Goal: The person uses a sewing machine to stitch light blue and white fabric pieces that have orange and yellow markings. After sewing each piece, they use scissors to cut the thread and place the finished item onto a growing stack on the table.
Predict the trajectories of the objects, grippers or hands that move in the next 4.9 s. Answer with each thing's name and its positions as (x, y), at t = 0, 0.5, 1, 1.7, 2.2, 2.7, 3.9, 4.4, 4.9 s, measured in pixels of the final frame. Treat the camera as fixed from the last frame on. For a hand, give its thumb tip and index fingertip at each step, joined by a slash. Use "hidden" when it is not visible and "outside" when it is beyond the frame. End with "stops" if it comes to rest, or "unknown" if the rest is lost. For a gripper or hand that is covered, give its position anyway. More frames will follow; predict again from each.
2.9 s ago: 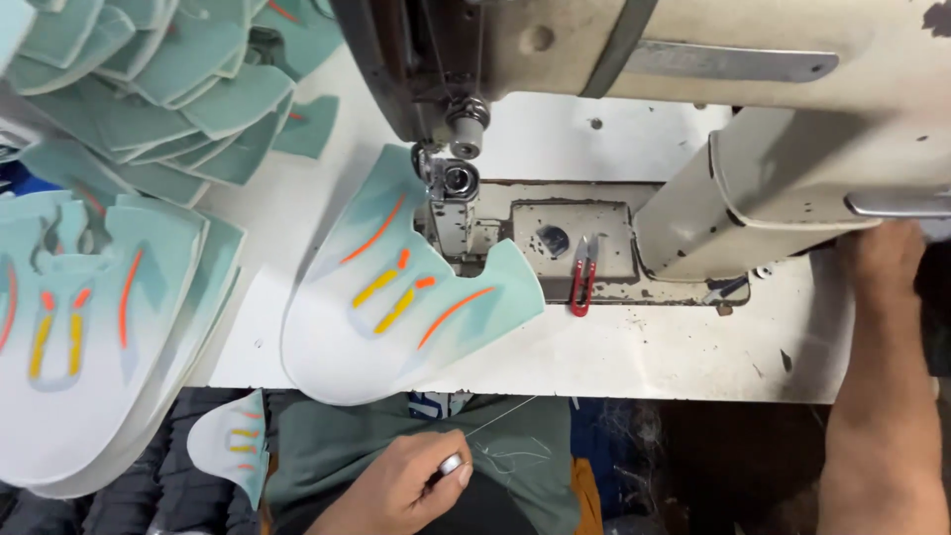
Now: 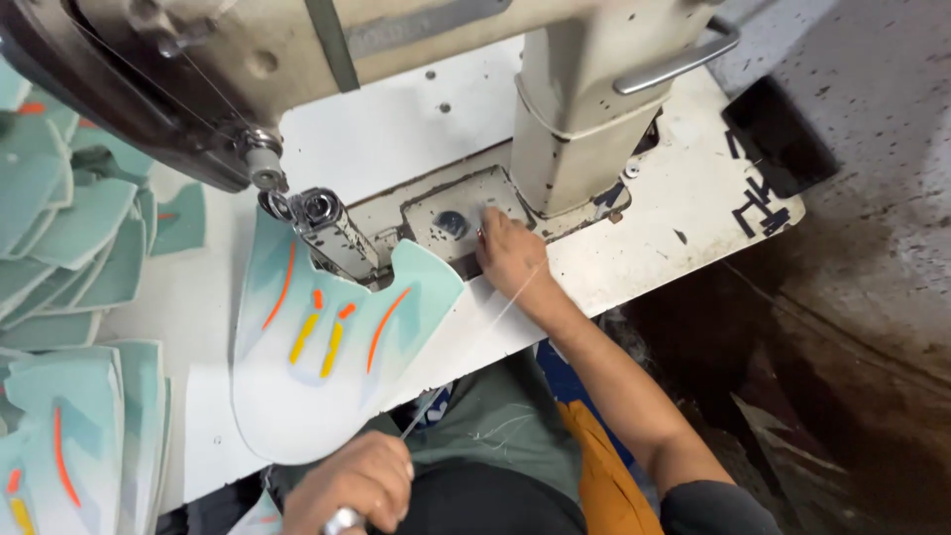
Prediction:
red thread snips: (484, 233) (666, 149) (591, 200) (428, 309) (368, 343) (337, 215) (408, 214) (360, 308) (321, 377)
metal bobbin with white thread: (343, 523) hidden hidden hidden (356, 343) (315, 194) (301, 196) stops
right hand: (480, 238)/(489, 215) (651, 152)/(656, 151) (672, 131)/(658, 141) (405, 323)/(407, 299) (381, 350)/(383, 338) (345, 200)/(334, 177) (403, 237)/(396, 224) (388, 277)/(382, 312) (359, 365)/(333, 368)

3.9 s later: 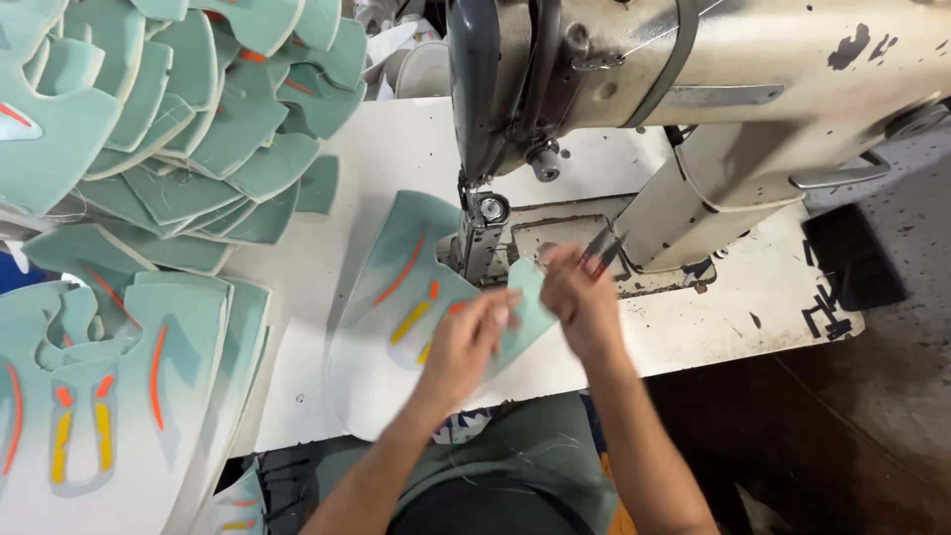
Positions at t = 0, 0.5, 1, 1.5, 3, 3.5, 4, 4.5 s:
red thread snips: (597, 256) (514, 323) (485, 371) (806, 449) (565, 194) (552, 199) (554, 224) (557, 253)
light blue and white fabric piece: (416, 324) (416, 324) (416, 324) (416, 324) (416, 324) (416, 324) (416, 324) (491, 364)
left hand: (504, 309)/(516, 297) (377, 409)/(387, 403) (447, 427)/(454, 425) (565, 311)/(567, 285) (322, 401)/(300, 387) (315, 398)/(296, 385) (393, 321)/(351, 286) (445, 378)/(447, 362)
right hand: (550, 271)/(545, 257) (519, 300)/(500, 329) (494, 370)/(450, 366) (780, 437)/(809, 421) (528, 212)/(525, 199) (522, 220)/(523, 199) (564, 184)/(558, 181) (521, 263)/(515, 254)

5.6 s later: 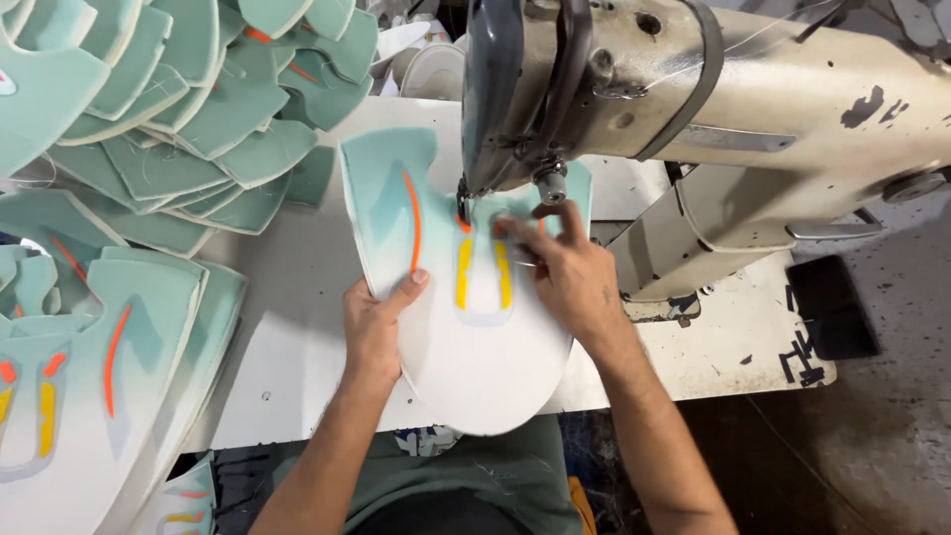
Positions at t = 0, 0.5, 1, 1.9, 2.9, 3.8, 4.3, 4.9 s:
red thread snips: hidden (596, 258) (598, 223) (598, 266) hidden (612, 273) (612, 208) (601, 337)
light blue and white fabric piece: (478, 279) (479, 266) (483, 237) (487, 223) (503, 235) (482, 239) (469, 201) (433, 201)
light blue and white fabric piece: (37, 416) (37, 416) (37, 416) (37, 416) (37, 416) (37, 416) (37, 416) (65, 393)
left hand: (421, 274)/(415, 258) (423, 307)/(423, 285) (428, 266)/(430, 254) (380, 261)/(405, 244) (500, 352)/(492, 322) (364, 286)/(356, 265) (368, 232)/(358, 214) (57, 379)/outside
right hand: (535, 254)/(503, 221) (551, 261)/(561, 220) (563, 220)/(561, 211) (567, 255)/(568, 235) (527, 333)/(547, 289) (577, 264)/(578, 270) (581, 202)/(585, 210) (599, 326)/(583, 332)

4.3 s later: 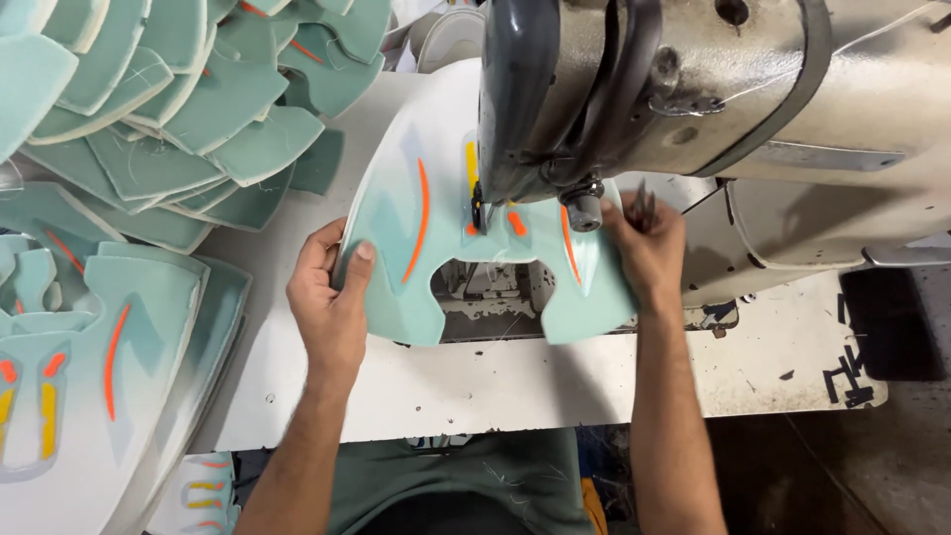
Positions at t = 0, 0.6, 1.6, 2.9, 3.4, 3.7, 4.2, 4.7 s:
red thread snips: (642, 213) (623, 351) (480, 452) hidden hidden hidden (644, 303) hidden
light blue and white fabric piece: (483, 211) (441, 212) (441, 212) (441, 212) (430, 197) (430, 188) (444, 155) outside
light blue and white fabric piece: (37, 419) (58, 404) (327, 447) (497, 290) (501, 285) (501, 285) (501, 285) (484, 283)
left hand: (369, 245)/(359, 223) (49, 389)/outside (263, 424)/(238, 399) (423, 288)/(411, 255) (353, 178)/(365, 166) (383, 158)/(379, 152) (407, 133)/(418, 103) (466, 35)/outside
right hand: (607, 205)/(610, 214) (621, 339)/(603, 344) (460, 438)/(455, 442) (591, 254)/(582, 257) (536, 209)/(535, 159) (545, 162)/(496, 152) (655, 288)/(636, 291) (568, 342)/(577, 320)

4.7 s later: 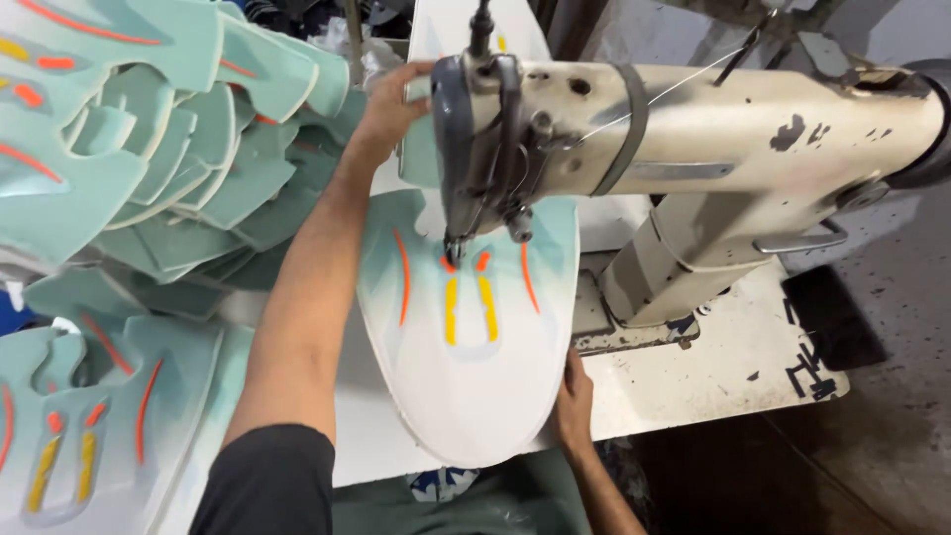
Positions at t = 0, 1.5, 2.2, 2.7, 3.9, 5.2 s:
red thread snips: hidden hidden (588, 270) (587, 275) (586, 312) (608, 377)
light blue and white fabric piece: (453, 59) (413, 197) stops
light blue and white fabric piece: (470, 315) (483, 314) (467, 298) (471, 285) (479, 263) (482, 282)
left hand: (433, 108)/(435, 72) (443, 366)/(440, 345) (430, 356)/(416, 325) (425, 332)/(422, 309) (355, 271)/(391, 262) (415, 384)/(403, 358)
right hand: (554, 363)/(561, 343) (604, 316)/(596, 308) (567, 270)/(571, 236) (549, 268)/(552, 250) (548, 300)/(553, 283) (590, 371)/(577, 345)

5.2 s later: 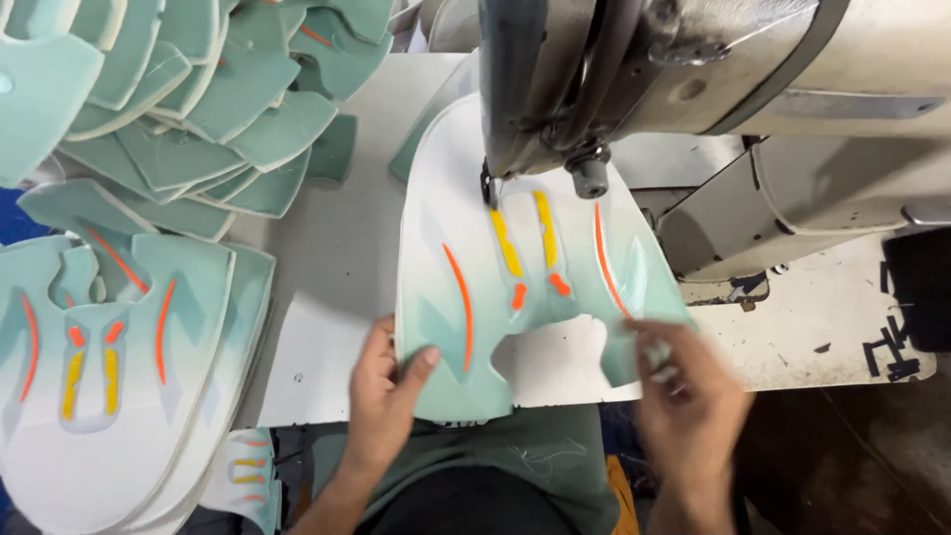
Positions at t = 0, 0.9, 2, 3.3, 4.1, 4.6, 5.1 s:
red thread snips: (664, 369) (668, 193) (513, 404) (631, 261) hidden hidden hidden
light blue and white fabric piece: (526, 241) (496, 199) (506, 164) (506, 164) (412, 131) (422, 109) (422, 9)
light blue and white fabric piece: (92, 382) (92, 382) (371, 403) (495, 273) (495, 245) stops
left hand: (435, 349)/(423, 316) (371, 233)/(357, 205) (298, 385)/(279, 365) (413, 271)/(406, 239) (418, 131)/(386, 82) (412, 125)/(376, 95) (419, 25)/outside
right hand: (643, 358)/(632, 326) (620, 203)/(622, 199) (490, 401)/(458, 391) (598, 252)/(596, 241) (565, 174)/(567, 144) (563, 193)/(582, 185) (590, 139)/(600, 138)

